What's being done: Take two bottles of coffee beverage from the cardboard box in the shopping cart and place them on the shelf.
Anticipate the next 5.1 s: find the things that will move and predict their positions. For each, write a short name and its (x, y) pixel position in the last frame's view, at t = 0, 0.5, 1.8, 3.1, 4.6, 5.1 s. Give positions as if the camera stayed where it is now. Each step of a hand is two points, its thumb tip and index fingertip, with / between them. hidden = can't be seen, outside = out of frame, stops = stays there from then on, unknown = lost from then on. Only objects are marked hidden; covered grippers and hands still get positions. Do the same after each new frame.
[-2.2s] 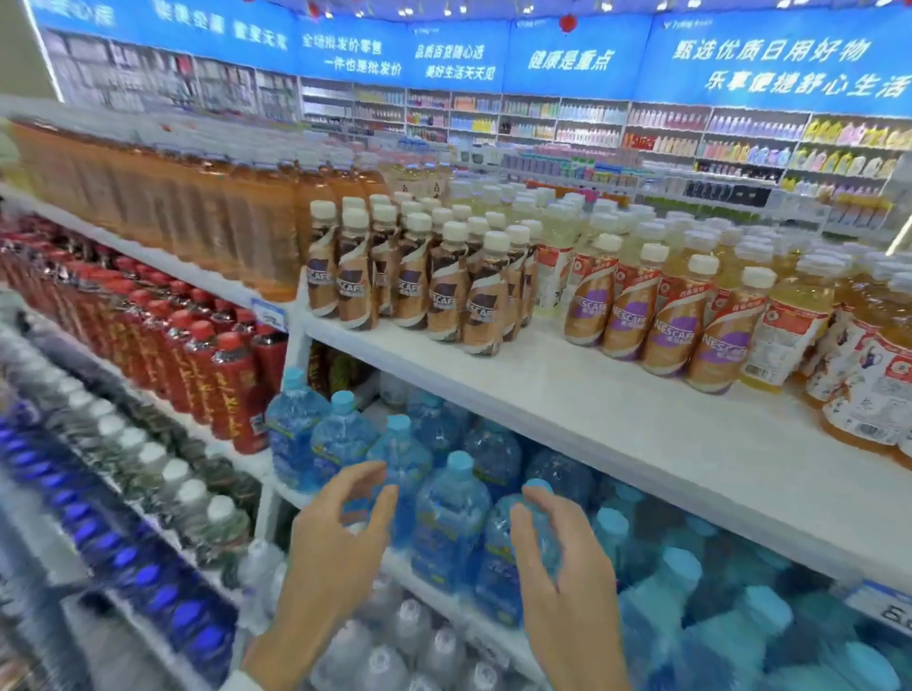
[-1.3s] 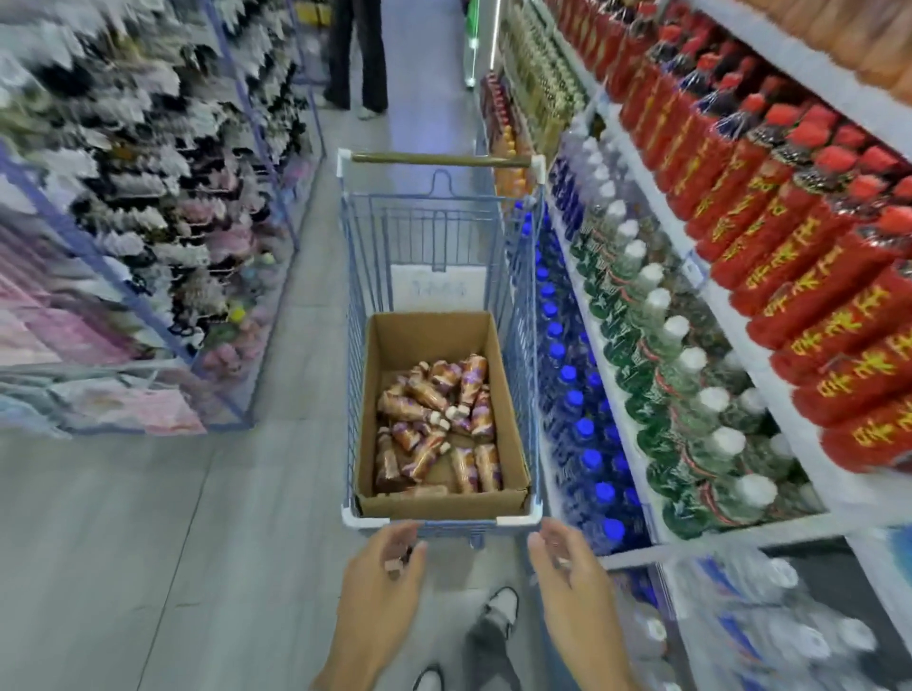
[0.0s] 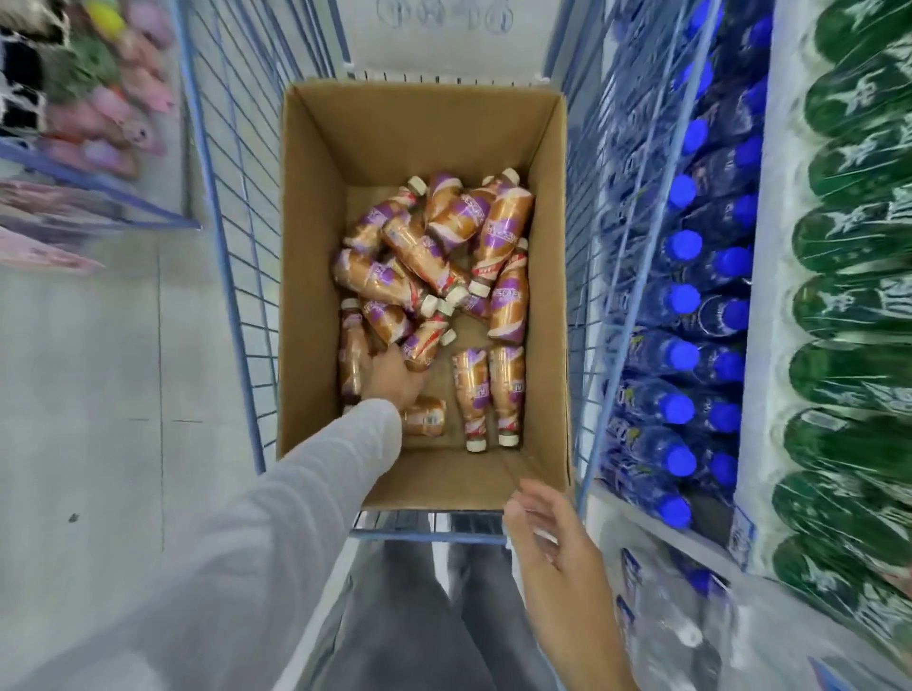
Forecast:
purple-label Nescafe coffee bottle: (423, 342) (313, 428) (653, 650) hidden hidden hidden
purple-label Nescafe coffee bottle: (420, 416) (401, 389) (676, 587) hidden hidden hidden
left hand: (430, 370)/(406, 362) (343, 470)/(293, 453) outside/(647, 581) unknown
right hand: (508, 504)/(508, 485) (419, 423)/(421, 374) outside/(682, 645) unknown

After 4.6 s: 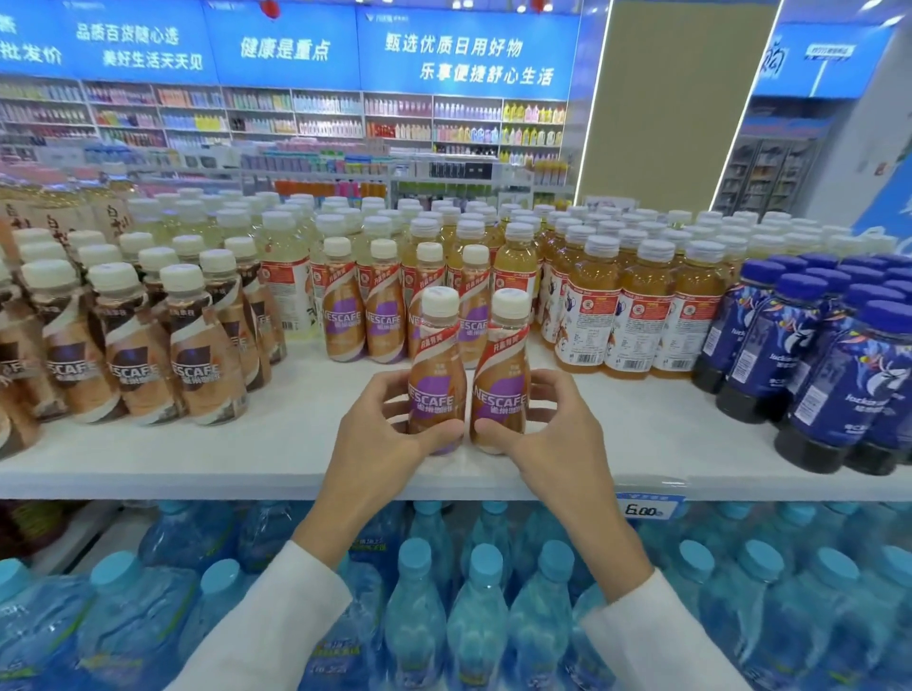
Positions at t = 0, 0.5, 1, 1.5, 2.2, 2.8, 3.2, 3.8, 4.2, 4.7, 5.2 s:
purple-label Nescafe coffee bottle: (437, 370) (375, 355) (361, 356) (334, 322) (334, 314) (343, 318) stops
purple-label Nescafe coffee bottle: (502, 373) (526, 316) (517, 313) (519, 313) (518, 312) (522, 305) stops
left hand: (462, 428)/(422, 377) (406, 407)/(357, 372) (392, 404)/(341, 374) (360, 361)/(318, 334) (359, 357)/(320, 341) (250, 564)/(230, 532) outside unknown
right hand: (474, 423)/(522, 375) (504, 351)/(531, 315) (500, 345)/(524, 313) (500, 344)/(524, 313) (497, 346)/(521, 315) (443, 493)/(448, 446) outside outside outside outside outside

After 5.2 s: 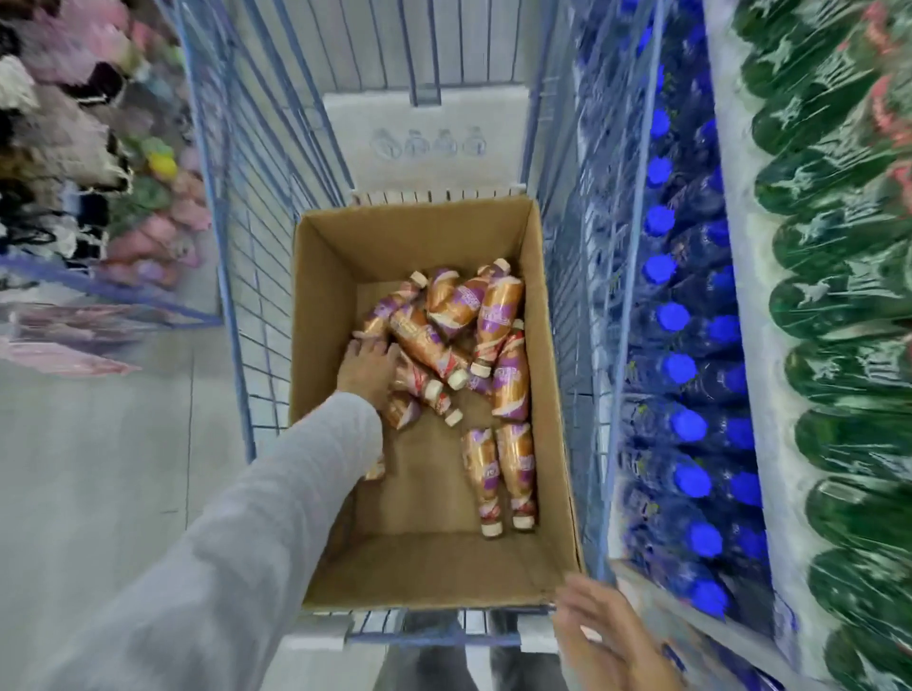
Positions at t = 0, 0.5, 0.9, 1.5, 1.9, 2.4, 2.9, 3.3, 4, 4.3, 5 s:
purple-label Nescafe coffee bottle: (405, 373) (366, 392) (300, 495) (281, 473) (548, 619) hidden hidden hidden hidden hidden hidden
purple-label Nescafe coffee bottle: (425, 342) (425, 342) (422, 337) (465, 414) (741, 648) hidden hidden hidden hidden hidden hidden
left hand: (385, 379)/(391, 343) (391, 447)/(354, 417) (345, 529)/(302, 507) (331, 512)/(285, 480) outside/(537, 528) unknown
right hand: (544, 620)/(547, 585) (454, 466)/(454, 454) (409, 342)/(413, 344) (467, 391)/(463, 394) (823, 676)/(793, 596) unknown

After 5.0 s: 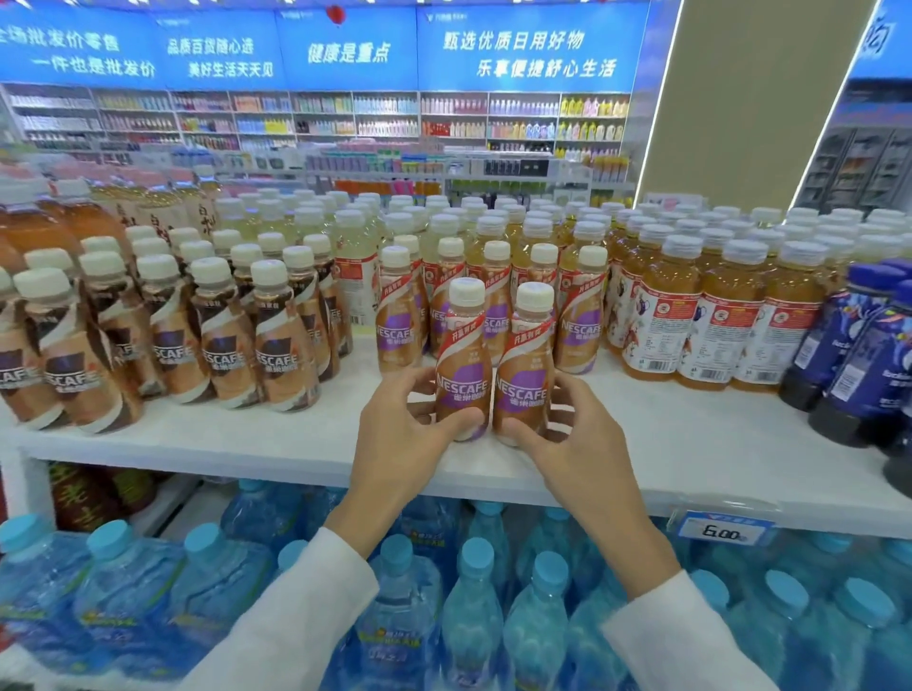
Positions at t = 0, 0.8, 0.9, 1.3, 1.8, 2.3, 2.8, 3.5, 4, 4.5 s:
purple-label Nescafe coffee bottle: (463, 360) (444, 315) stops
purple-label Nescafe coffee bottle: (524, 365) (491, 317) (492, 318) (490, 317) (491, 317) (490, 305) stops
left hand: (480, 407)/(441, 364) (450, 354)/(427, 339) (449, 353)/(427, 338) (449, 350)/(426, 340) (447, 351)/(422, 340) (420, 431)/(398, 407) outside unknown
right hand: (499, 417)/(535, 371) (473, 360)/(501, 332) (474, 360)/(502, 330) (475, 358)/(510, 322) (475, 358)/(510, 325) (491, 448)/(493, 412) outside outside outside outside

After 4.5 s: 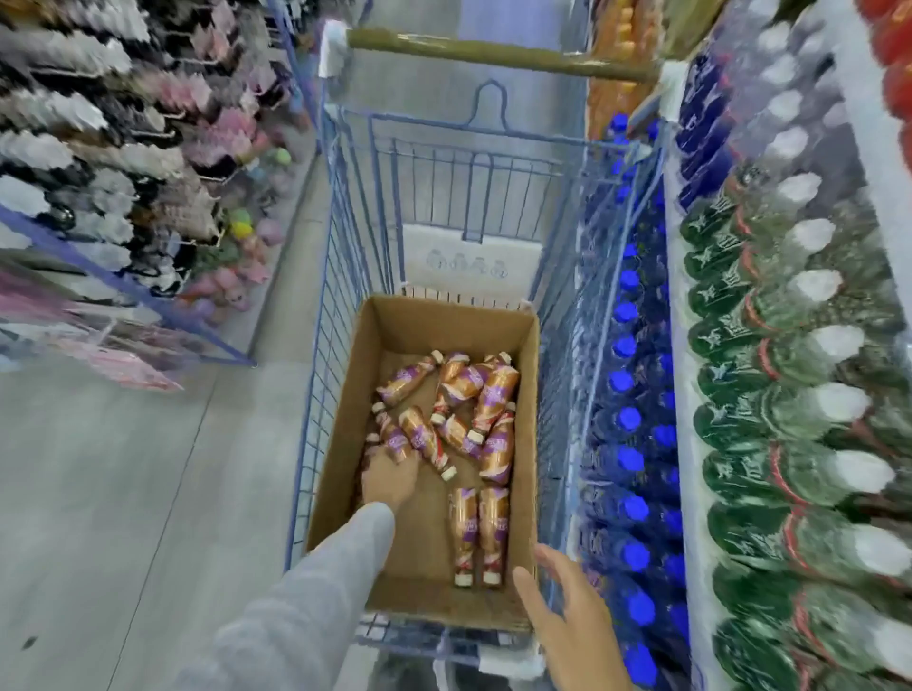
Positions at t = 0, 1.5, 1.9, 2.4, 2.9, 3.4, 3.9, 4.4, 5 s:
purple-label Nescafe coffee bottle: (392, 436) (327, 495) (370, 483) outside hidden hidden hidden hidden hidden
purple-label Nescafe coffee bottle: (426, 440) (414, 431) (435, 462) outside hidden hidden hidden hidden hidden
left hand: (417, 450)/(398, 454) (348, 527)/(345, 499) (376, 536)/(380, 498) outside unknown
right hand: (509, 570)/(521, 548) (412, 427)/(421, 431) (438, 440)/(435, 446) outside unknown

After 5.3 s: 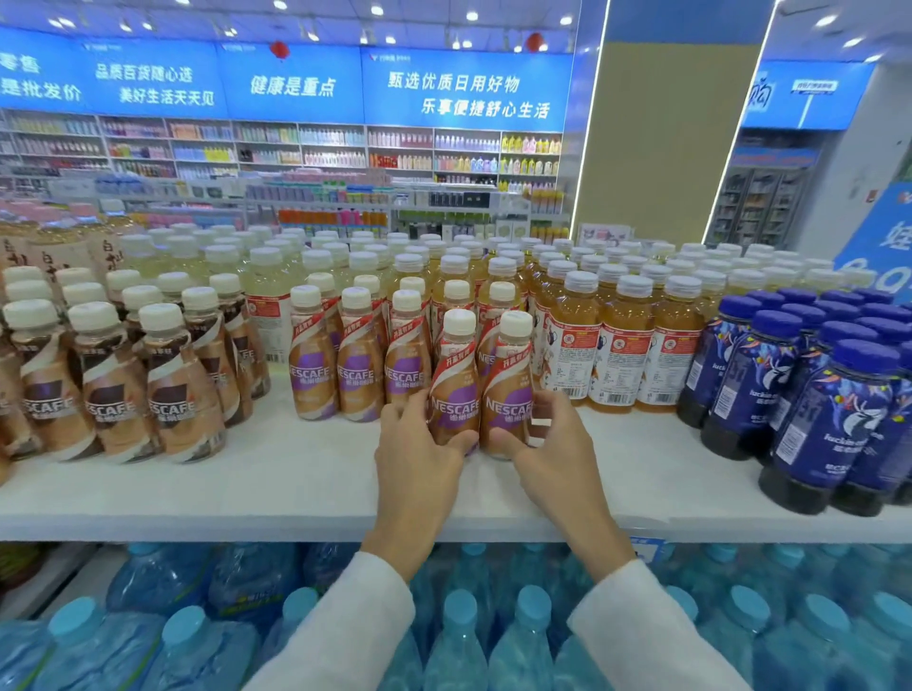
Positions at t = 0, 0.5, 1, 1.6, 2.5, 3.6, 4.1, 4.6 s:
purple-label Nescafe coffee bottle: (456, 382) (455, 356) (456, 355) (457, 355) hidden hidden hidden hidden
purple-label Nescafe coffee bottle: (507, 385) (501, 361) (503, 360) (503, 358) hidden hidden hidden hidden
left hand: (477, 428)/(435, 387) (467, 402)/(436, 379) (466, 398)/(433, 379) (468, 401)/(431, 382) outside unknown
right hand: (487, 431)/(522, 392) (485, 402)/(517, 372) (487, 397)/(520, 368) (488, 401)/(521, 367) outside unknown

